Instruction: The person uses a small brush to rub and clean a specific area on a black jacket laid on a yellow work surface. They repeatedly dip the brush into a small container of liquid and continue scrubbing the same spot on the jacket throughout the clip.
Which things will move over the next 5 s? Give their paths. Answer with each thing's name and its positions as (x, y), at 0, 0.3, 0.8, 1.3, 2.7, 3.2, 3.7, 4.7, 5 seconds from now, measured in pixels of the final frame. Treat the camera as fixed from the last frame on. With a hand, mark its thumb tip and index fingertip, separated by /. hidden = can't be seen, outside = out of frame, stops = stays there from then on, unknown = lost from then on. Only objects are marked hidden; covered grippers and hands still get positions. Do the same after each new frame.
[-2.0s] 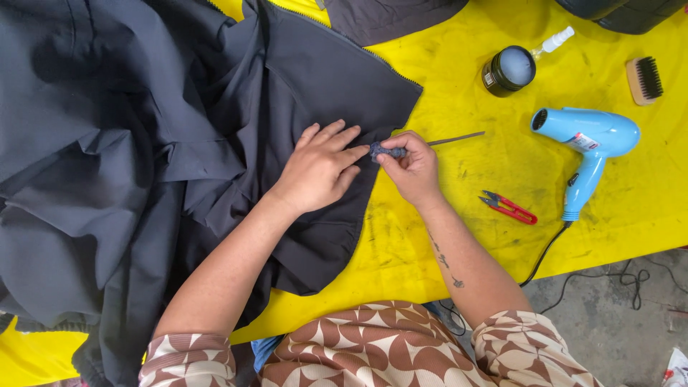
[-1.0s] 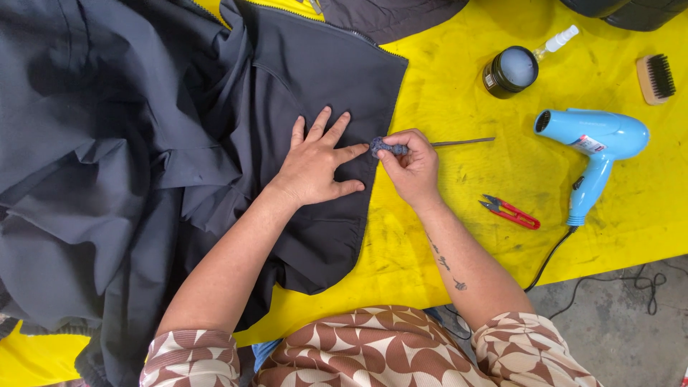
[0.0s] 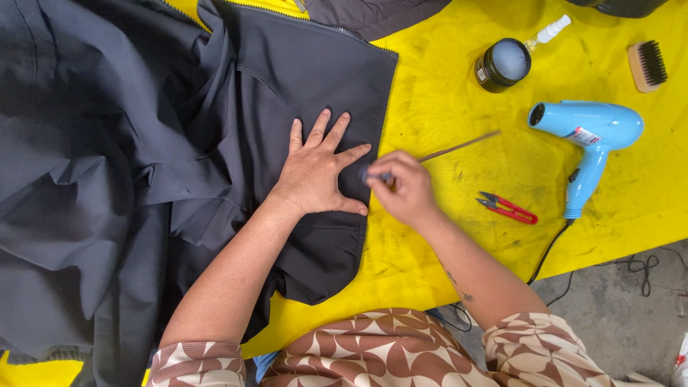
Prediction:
right hand: (368, 183)/(368, 174) (369, 196)/(365, 192) (363, 198)/(366, 192) (359, 190)/(359, 187) (362, 169)/(361, 165) (360, 165)/(359, 161) (361, 169)/(360, 165) (364, 171)/(363, 165) (365, 165)/(364, 162)

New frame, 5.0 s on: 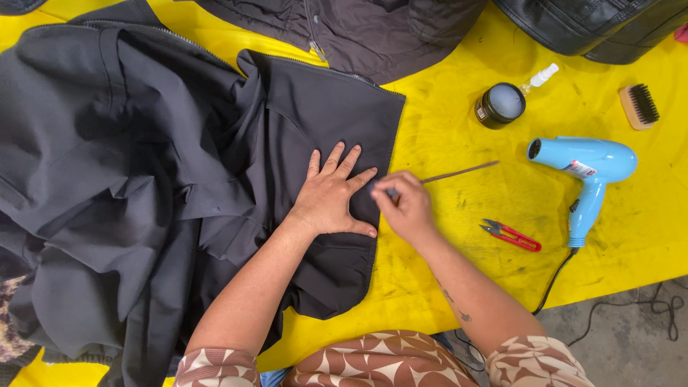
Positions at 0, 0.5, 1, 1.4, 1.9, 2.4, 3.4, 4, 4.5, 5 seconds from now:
thin wooden stick brush with blue-gray cloth tip: (436, 178) (437, 182) (581, 113) (576, 87) (567, 77) (571, 75) (484, 153) (427, 165) (427, 173) (431, 181)
left hand: (380, 237)/(374, 170) (379, 236)/(374, 170) (379, 233)/(372, 168) (382, 231)/(374, 166) (381, 232)/(374, 168) (383, 232)/(375, 168) (384, 228)/(374, 164) (357, 214)/(347, 166) (373, 229)/(360, 175) (367, 226)/(359, 171)
right hand: (376, 190)/(375, 187) (378, 194)/(378, 188) (519, 97)/(523, 80) (507, 98)/(505, 86) (504, 98)/(498, 88) (508, 97)/(507, 86) (458, 167)/(450, 151) (383, 171)/(379, 169) (386, 185)/(385, 168) (385, 190)/(385, 175)

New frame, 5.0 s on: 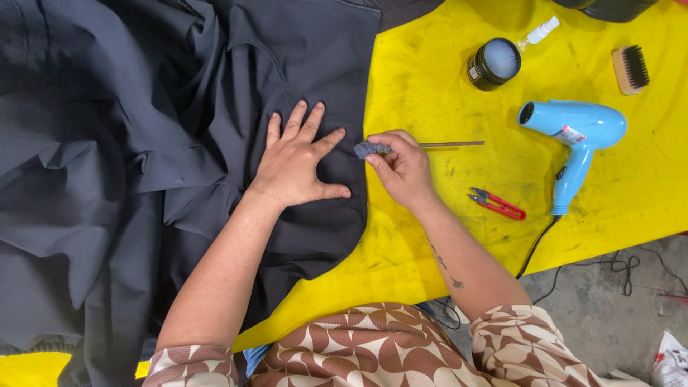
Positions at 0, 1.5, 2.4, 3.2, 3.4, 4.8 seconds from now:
thin wooden stick brush with blue-gray cloth tip: (420, 145) (411, 121) (398, 106) (401, 102) (397, 110) (380, 88)
left hand: (350, 196)/(341, 133) (347, 182)/(329, 121) (343, 166)/(313, 109) (345, 178)/(313, 109) (345, 181)/(315, 110) (334, 173)/(305, 102)
right hand: (370, 155)/(370, 138) (359, 152)/(357, 137) (336, 129)/(335, 117) (337, 122)/(337, 103) (332, 132)/(333, 122) (316, 125)/(314, 114)

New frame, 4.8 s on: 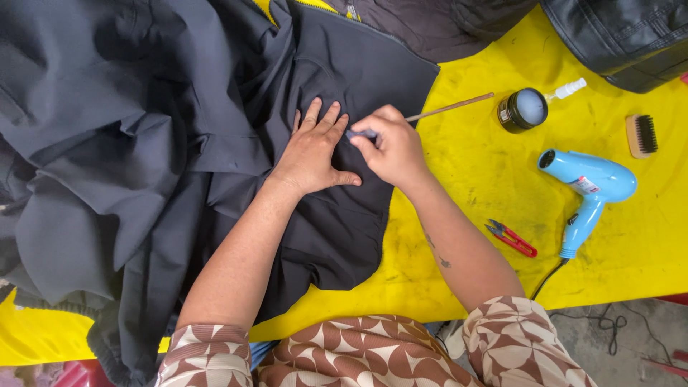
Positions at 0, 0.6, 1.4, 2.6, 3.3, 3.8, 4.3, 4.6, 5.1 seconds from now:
thin wooden stick brush with blue-gray cloth tip: (419, 116) (411, 110) (429, 113) (415, 118) (433, 142) (434, 143) (428, 139) (423, 131) (430, 138)
right hand: (354, 140)/(354, 130) (352, 150)/(357, 149) (370, 156)/(374, 153) (348, 147)/(349, 137) (367, 159)/(370, 152) (366, 159)/(370, 152) (357, 156)/(361, 150) (352, 149)/(356, 142) (360, 152)/(363, 145)

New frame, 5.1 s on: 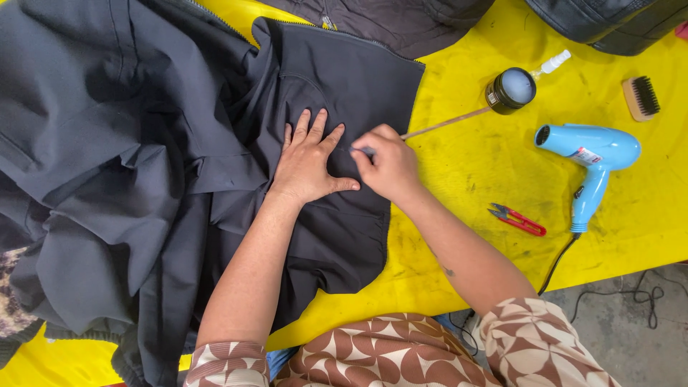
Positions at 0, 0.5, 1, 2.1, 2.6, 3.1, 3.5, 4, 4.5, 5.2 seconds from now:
thin wooden stick brush with blue-gray cloth tip: (419, 131) (424, 127) (432, 137) (452, 141) (453, 139) (456, 135) (450, 144) (451, 148) (448, 155) (442, 154)
left hand: (360, 190)/(341, 129) (360, 190)/(341, 128) (360, 189)/(339, 128) (359, 191)/(340, 129) (359, 191)/(339, 130) (360, 190)/(340, 129) (358, 178)/(337, 127) (368, 182)/(366, 146) (386, 207)/(374, 155) (387, 207)/(376, 152)
right hand: (353, 154)/(355, 148) (357, 151)/(361, 146) (368, 158)/(371, 154) (384, 155)/(386, 152) (385, 153)/(387, 149) (395, 144)/(395, 134) (391, 160)/(391, 147) (398, 157)/(399, 140) (389, 165)/(388, 150) (380, 181)/(377, 173)

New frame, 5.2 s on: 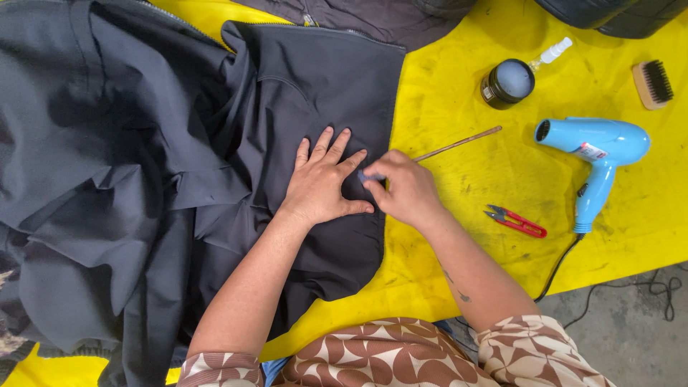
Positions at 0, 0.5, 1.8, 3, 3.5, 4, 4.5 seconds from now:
thin wooden stick brush with blue-gray cloth tip: (430, 154) (432, 156) (412, 181) (397, 168) (371, 178) (368, 178) (366, 165)
left hand: (373, 211)/(362, 154) (372, 210)/(363, 153) (350, 186)/(353, 168) (329, 219)/(314, 165) (329, 222)/(314, 159) stops
right hand: (367, 183)/(363, 175) (369, 176)/(370, 165) (359, 181)/(362, 173) (328, 175)/(339, 169) (311, 192)/(317, 183) (312, 200)/(320, 188) (319, 194)/(323, 176)

